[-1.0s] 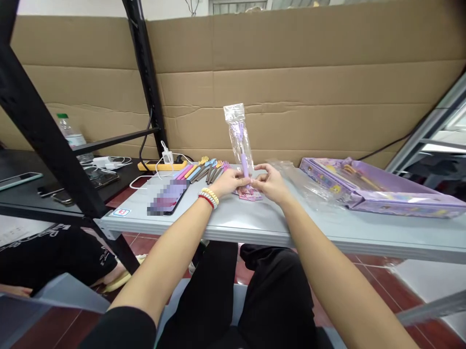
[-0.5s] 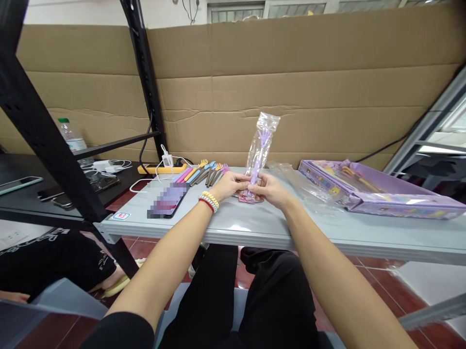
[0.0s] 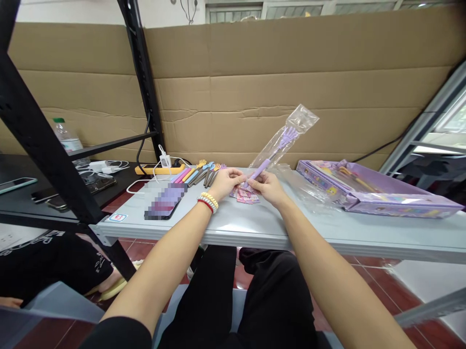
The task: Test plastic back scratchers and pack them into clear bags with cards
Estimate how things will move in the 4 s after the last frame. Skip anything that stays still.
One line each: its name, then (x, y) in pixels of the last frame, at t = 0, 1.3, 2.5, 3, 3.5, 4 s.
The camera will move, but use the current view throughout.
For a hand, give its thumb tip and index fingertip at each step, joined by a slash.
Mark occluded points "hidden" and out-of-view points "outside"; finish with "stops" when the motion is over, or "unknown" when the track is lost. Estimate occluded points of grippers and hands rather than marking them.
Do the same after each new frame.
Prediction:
purple back scratcher in clear bag: (277, 150) (289, 157) (287, 161) (277, 158) (260, 163) (253, 172)
left hand: (251, 177)/(243, 178) (238, 186)/(238, 186) (236, 192)/(246, 193) (218, 173)/(220, 173) (221, 174)/(217, 181) (216, 184)/(215, 182)
right hand: (247, 181)/(249, 180) (256, 178)/(263, 174) (256, 177)/(264, 173) (251, 180)/(259, 176) (247, 189)/(247, 186) (246, 193)/(246, 187)

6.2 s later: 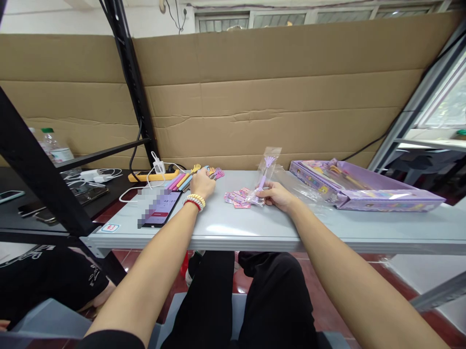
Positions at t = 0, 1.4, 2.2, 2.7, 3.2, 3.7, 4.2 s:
purple back scratcher in clear bag: (266, 174) (265, 174) (266, 174) (266, 174) (265, 174) (265, 174) (253, 162)
left hand: (207, 182)/(209, 179) (200, 178)/(203, 175) (215, 186)/(215, 186) (219, 187)/(220, 187) (219, 188)/(220, 188) (219, 189)/(220, 189) (242, 188)/(241, 182)
right hand: (254, 195)/(255, 190) (254, 195)/(256, 190) (255, 194)/(256, 189) (255, 195)/(256, 189) (254, 195)/(256, 189) (254, 195)/(256, 189) (239, 190)/(243, 187)

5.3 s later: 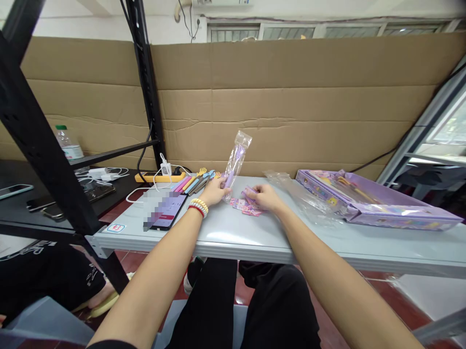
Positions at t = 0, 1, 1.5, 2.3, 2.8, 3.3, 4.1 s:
purple back scratcher in clear bag: (234, 163) (249, 181) (247, 182) (243, 183) (245, 184) (251, 186) (237, 149)
small pink and purple card: (251, 195) (284, 173) (288, 172) (271, 174) (269, 176) (277, 175) (239, 113)
left hand: (232, 191)/(234, 185) (226, 198)/(233, 194) (224, 197)/(231, 194) (221, 196)/(225, 192) (222, 197)/(226, 194) (228, 199)/(228, 197) (242, 182)/(235, 180)
right hand: (245, 191)/(252, 197) (282, 174)/(285, 177) (284, 173)/(288, 175) (272, 174)/(273, 175) (269, 178)/(276, 176) (276, 176)/(278, 179) (229, 198)/(232, 198)

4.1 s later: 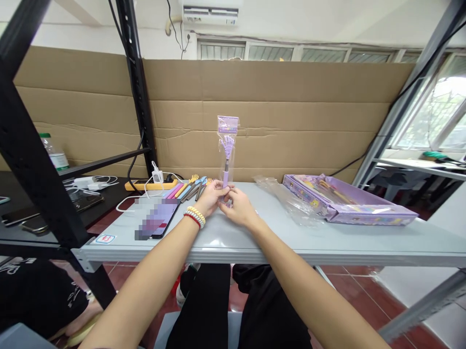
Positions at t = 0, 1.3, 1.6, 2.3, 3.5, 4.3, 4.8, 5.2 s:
purple back scratcher in clear bag: (227, 157) (333, 193) hidden hidden hidden hidden hidden hidden
left hand: (232, 188)/(226, 187) (223, 186)/(222, 188) (223, 191)/(222, 191) (223, 198)/(223, 199) (232, 195)/(227, 190) (234, 193)/(228, 192) (225, 190)/(219, 191) (222, 190)/(217, 191)
right hand: (220, 204)/(224, 204) (332, 192)/(340, 199) (315, 187)/(327, 192) unknown

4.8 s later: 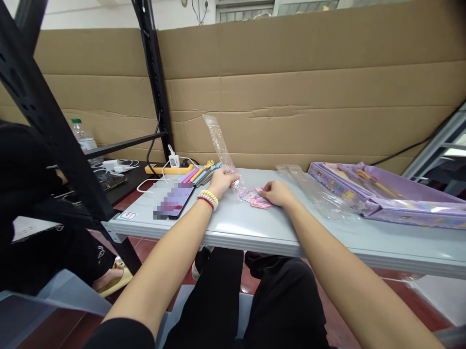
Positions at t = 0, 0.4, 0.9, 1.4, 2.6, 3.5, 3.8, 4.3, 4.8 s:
empty clear plastic bag: (221, 150) (224, 152) (249, 167) (259, 183) (263, 184) stops
blue telescopic back scratcher: (204, 174) (204, 174) (204, 174) (208, 171) (271, 177) (268, 172) (272, 172) (293, 180) (291, 181)
left hand: (242, 175)/(236, 176) (239, 175)/(233, 176) (252, 184)/(243, 186) (215, 177)/(213, 174) (241, 177)/(241, 181) (228, 175)/(233, 171) (232, 177)/(237, 174) (260, 187)/(256, 192) (265, 187)/(259, 192)
right hand: (259, 194)/(264, 195) (257, 187)/(263, 189) (247, 183)/(245, 181) (257, 185)/(262, 175) (263, 168)/(262, 175) (281, 170)/(275, 168) (284, 171)/(280, 170) (331, 159)/(312, 178) (329, 158)/(319, 173)

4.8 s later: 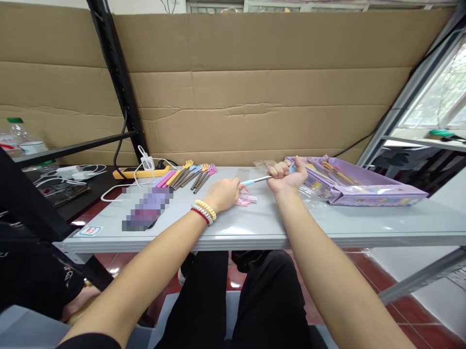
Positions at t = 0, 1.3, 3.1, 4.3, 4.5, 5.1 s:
blue telescopic back scratcher: (266, 177) (308, 210) (277, 226) (289, 228) (267, 235) (251, 209)
left hand: (242, 185)/(237, 190) (230, 235)/(221, 235) (162, 238)/(152, 243) (155, 234)/(146, 241) (184, 242)/(174, 250) (248, 209)/(243, 203)
right hand: (298, 153)/(291, 168) (375, 171)/(387, 183) unknown

